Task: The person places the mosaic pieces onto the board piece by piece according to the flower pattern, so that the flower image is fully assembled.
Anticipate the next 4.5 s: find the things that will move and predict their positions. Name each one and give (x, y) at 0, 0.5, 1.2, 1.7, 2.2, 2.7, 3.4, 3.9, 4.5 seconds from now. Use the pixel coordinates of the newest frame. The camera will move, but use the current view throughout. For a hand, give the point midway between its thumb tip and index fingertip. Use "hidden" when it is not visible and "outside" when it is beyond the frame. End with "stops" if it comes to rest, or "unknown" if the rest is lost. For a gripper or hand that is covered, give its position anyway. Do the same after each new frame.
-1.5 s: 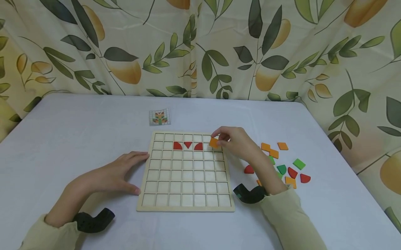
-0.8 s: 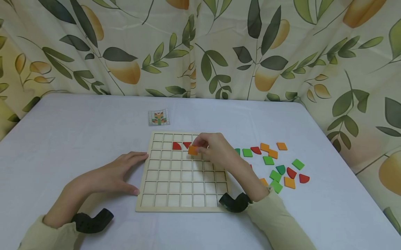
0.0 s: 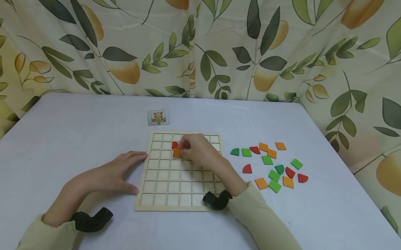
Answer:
right hand: (187, 151) (185, 151) (185, 152) (185, 152) (187, 150) (204, 143) (242, 136) (259, 137) (268, 145)

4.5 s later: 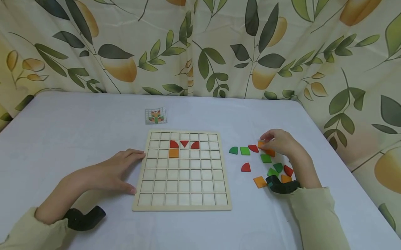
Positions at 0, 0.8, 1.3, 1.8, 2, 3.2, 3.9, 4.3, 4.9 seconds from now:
orange square tile: (261, 144) (262, 145) (263, 144) (262, 143) (256, 140) (213, 144) (193, 148) (187, 150) (185, 153)
right hand: (267, 144) (270, 146) (270, 145) (270, 141) (265, 139) (224, 143) (203, 148) (197, 149) (195, 151)

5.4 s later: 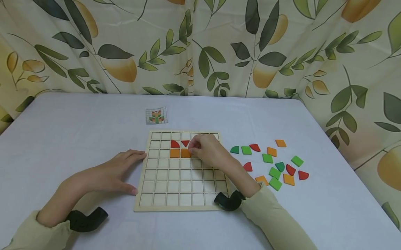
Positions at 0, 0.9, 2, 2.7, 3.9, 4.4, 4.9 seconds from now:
right hand: (197, 151) (196, 151) (231, 133) (264, 125) (287, 141) stops

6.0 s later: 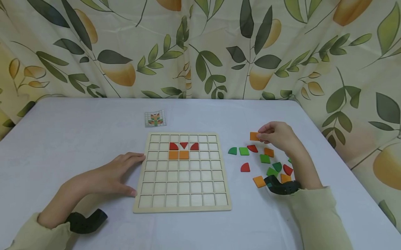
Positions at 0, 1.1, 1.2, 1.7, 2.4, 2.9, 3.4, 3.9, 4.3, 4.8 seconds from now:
orange square tile: (254, 136) (204, 146) (202, 147) (195, 153) stops
right hand: (264, 134) (215, 145) (212, 145) (206, 151) (206, 153) (206, 152) (228, 139) (250, 143) (241, 148) (237, 151)

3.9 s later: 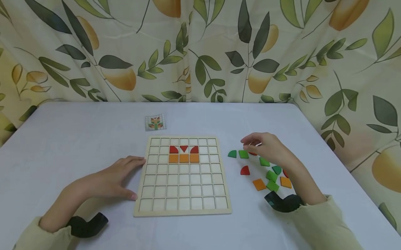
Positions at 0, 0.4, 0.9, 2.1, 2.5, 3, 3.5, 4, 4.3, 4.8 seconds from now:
dark green quarter-circle tile: (232, 154) (233, 154) (232, 153) (232, 153) (228, 149) (216, 151) (204, 159) (194, 166) stops
right hand: (249, 146) (240, 151) (237, 154) (240, 154) (235, 151) (222, 152) (213, 157) (205, 163) stops

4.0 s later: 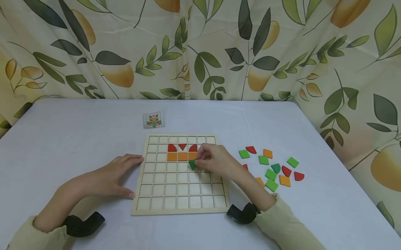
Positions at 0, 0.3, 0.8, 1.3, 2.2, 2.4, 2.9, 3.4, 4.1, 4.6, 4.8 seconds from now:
right hand: (204, 162) (202, 163) (204, 164) (204, 165) (203, 164) (207, 160) (229, 144) (255, 140) (273, 151) stops

